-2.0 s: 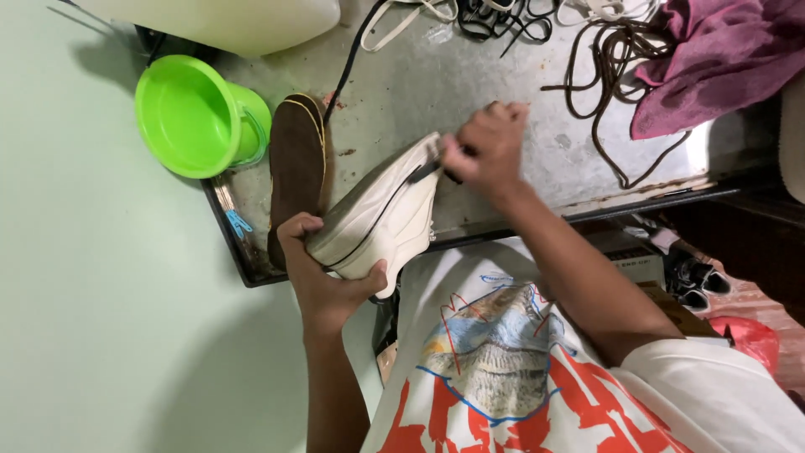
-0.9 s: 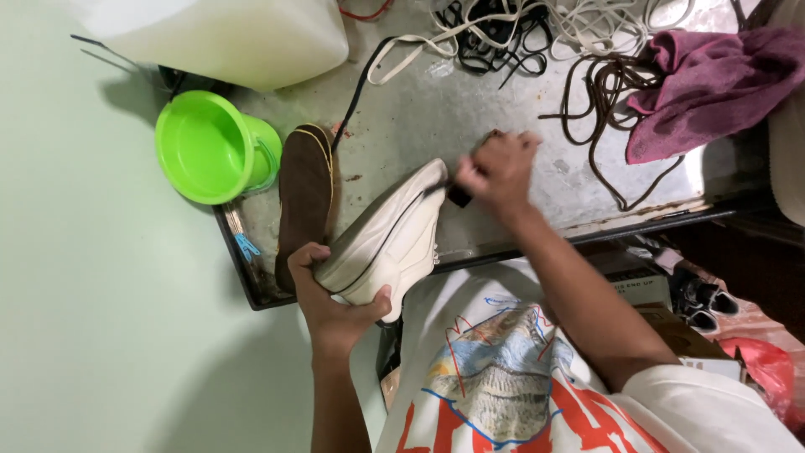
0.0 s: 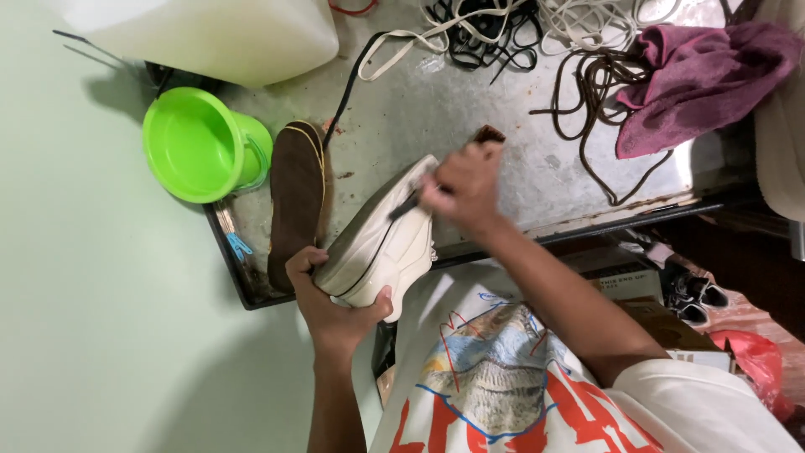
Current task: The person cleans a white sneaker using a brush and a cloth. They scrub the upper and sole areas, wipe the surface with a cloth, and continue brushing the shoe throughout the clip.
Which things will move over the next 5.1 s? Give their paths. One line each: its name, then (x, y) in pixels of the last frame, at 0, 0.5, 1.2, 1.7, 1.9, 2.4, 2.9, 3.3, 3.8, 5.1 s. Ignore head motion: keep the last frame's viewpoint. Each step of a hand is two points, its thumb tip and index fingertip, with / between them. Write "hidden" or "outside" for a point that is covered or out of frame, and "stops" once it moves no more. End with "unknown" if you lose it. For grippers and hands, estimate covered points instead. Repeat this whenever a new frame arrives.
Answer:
small black toothbrush: (433, 191) (437, 193) (450, 177) (430, 199) (463, 161) (430, 200) (453, 168) (421, 197) (448, 155) (459, 147)
left hand: (389, 287)/(321, 261) (385, 288)/(317, 261) (387, 287)/(320, 262) (390, 284)/(323, 258) (398, 287)/(329, 259) (402, 286)/(332, 260) (411, 284)/(343, 256) (404, 284)/(333, 256) (400, 289)/(331, 256) (400, 286)/(327, 251)
right hand: (429, 168)/(448, 184) (430, 172)/(450, 187) (441, 164)/(458, 180) (430, 173)/(449, 188) (452, 151)/(467, 166) (422, 176)/(441, 192) (441, 153)/(455, 171) (416, 174)/(434, 189) (431, 147)/(452, 159) (443, 134)/(463, 151)

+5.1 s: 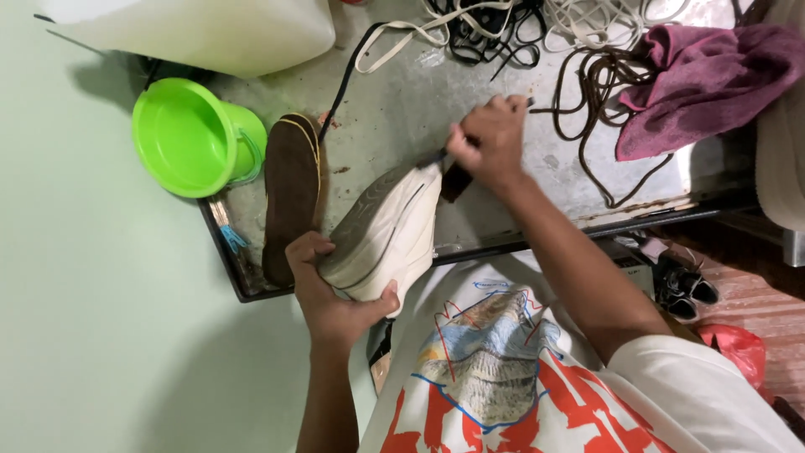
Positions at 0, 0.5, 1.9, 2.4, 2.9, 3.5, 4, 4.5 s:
small black toothbrush: (462, 141) (430, 179) (438, 161) (403, 192) (430, 177) (451, 163) (431, 205) (454, 166)
right hand: (445, 128)/(465, 146) (423, 157)/(442, 175) (418, 156)/(431, 173) (393, 176)/(412, 194) (418, 163)/(436, 187) (434, 156)/(449, 178) (418, 177)/(437, 195) (439, 151)/(455, 171)

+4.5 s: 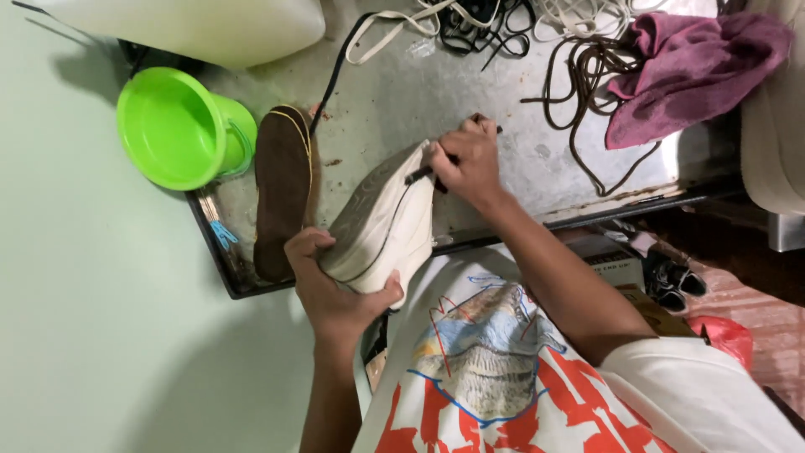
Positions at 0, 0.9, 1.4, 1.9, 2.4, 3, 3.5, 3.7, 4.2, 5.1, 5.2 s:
white sneaker: (384, 223) (376, 223) (374, 221) (371, 223) (372, 223) (369, 222) (363, 218) (369, 223) (363, 223) (366, 225) (371, 227)
small black toothbrush: (447, 159) (442, 159) (427, 176) (433, 163) (446, 145) (468, 135) (412, 181) (453, 146) (395, 222) (394, 224) (407, 213)
left hand: (395, 274)/(327, 246) (389, 272)/(318, 244) (383, 269)/(311, 242) (377, 273)/(307, 246) (376, 272)/(307, 247) (371, 272)/(299, 245) (370, 273)/(299, 243) (371, 270)/(303, 247) (380, 271)/(311, 246) (390, 270)/(321, 246) (389, 271)/(319, 247)
right hand: (431, 144)/(448, 164) (420, 161)/(436, 172) (414, 165)/(426, 176) (419, 153)/(431, 167) (427, 137)/(441, 154) (446, 131)/(454, 142) (404, 165)/(412, 174) (434, 138)/(441, 155) (386, 198)/(403, 212) (383, 202)/(407, 218) (389, 196)/(412, 212)

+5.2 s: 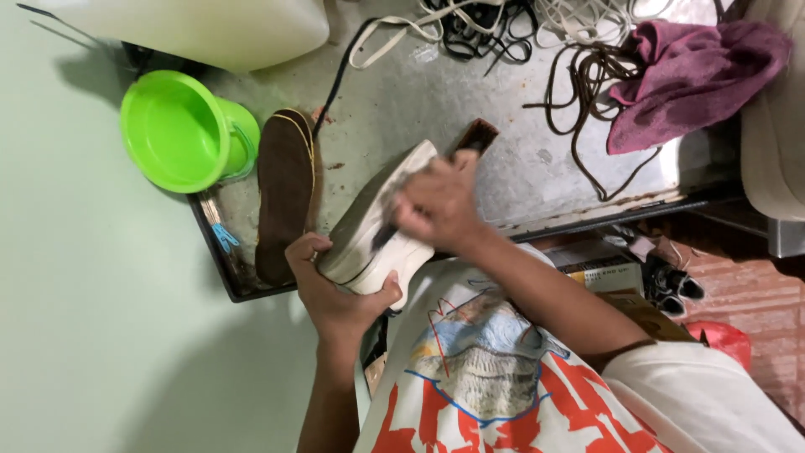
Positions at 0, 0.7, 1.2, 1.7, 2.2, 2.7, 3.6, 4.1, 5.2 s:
white sneaker: (375, 226) (378, 224) (371, 235) (383, 224) (366, 235) (380, 229) (379, 225) (378, 223) (350, 220)
small black toothbrush: (411, 213) (416, 189) (391, 215) (429, 170) (389, 210) (413, 181) (441, 153) (420, 187) (533, 164)
left hand: (393, 270)/(323, 246) (391, 270)/(322, 245) (394, 273)/(327, 245) (394, 273)/(325, 245) (391, 275)/(324, 252) (393, 273)/(327, 251) (389, 273)/(323, 247) (389, 269)/(321, 242) (333, 261)/(282, 224)
right hand: (394, 195)/(416, 211) (399, 179)/(415, 199) (380, 193)/(400, 214) (412, 164)/(424, 179) (374, 194)/(391, 212) (398, 167)/(410, 185) (421, 148)/(431, 167) (410, 166)/(427, 187) (534, 170)/(526, 151)

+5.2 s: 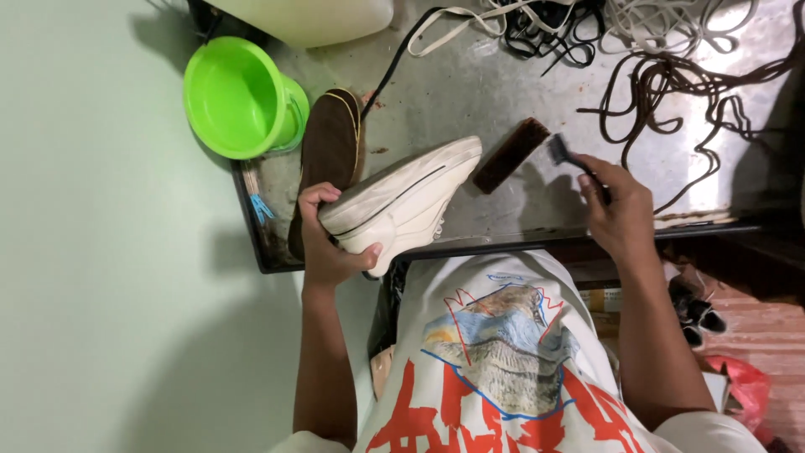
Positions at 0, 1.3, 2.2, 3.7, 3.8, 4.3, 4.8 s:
white sneaker: (398, 204) (372, 213) (366, 215) (373, 221) (372, 223) (369, 228) (373, 222)
small black toothbrush: (584, 169) (484, 180) (463, 187) (494, 180) (471, 184) (451, 190) (479, 181)
left hand: (376, 242)/(332, 200) (346, 248)/(304, 200) (340, 252)/(300, 208) (350, 258)/(306, 214) (353, 259)/(309, 214) (356, 262)/(312, 216) (357, 259)/(315, 211)
right hand: (583, 175)/(578, 155) (470, 178)/(485, 180) (454, 184)/(464, 193) (473, 174)/(483, 189) (453, 179)/(461, 192) (438, 183)/(454, 198) (459, 174)/(474, 197)

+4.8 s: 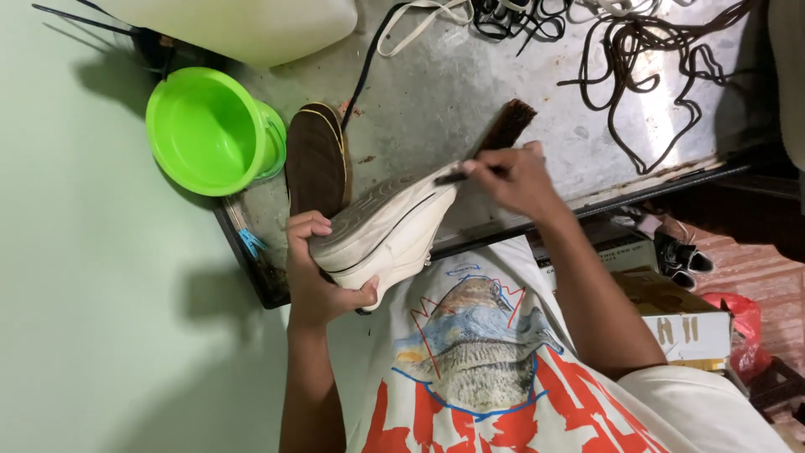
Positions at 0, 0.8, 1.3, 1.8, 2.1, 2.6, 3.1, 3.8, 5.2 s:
white sneaker: (384, 233) (388, 231) (393, 232) (393, 236) (389, 240) (390, 236) (396, 238) (405, 230) (411, 233)
small black toothbrush: (481, 171) (459, 181) (470, 177) (448, 199) (419, 240) (436, 211) (450, 198) (482, 172) (467, 195)
left hand: (374, 274)/(321, 233) (383, 275)/(329, 233) (390, 278)/(331, 238) (393, 281)/(334, 244) (395, 282)/(336, 243) (394, 284)/(337, 248) (398, 282)/(341, 247) (406, 286)/(349, 247) (413, 285)/(361, 246)
right hand: (459, 168)/(478, 188) (448, 180)/(464, 192) (452, 180)/(469, 194) (427, 204)/(443, 211) (399, 238)/(420, 240) (413, 215)/(431, 224) (430, 198)/(447, 207) (456, 178)/(468, 192) (447, 184)/(458, 209)

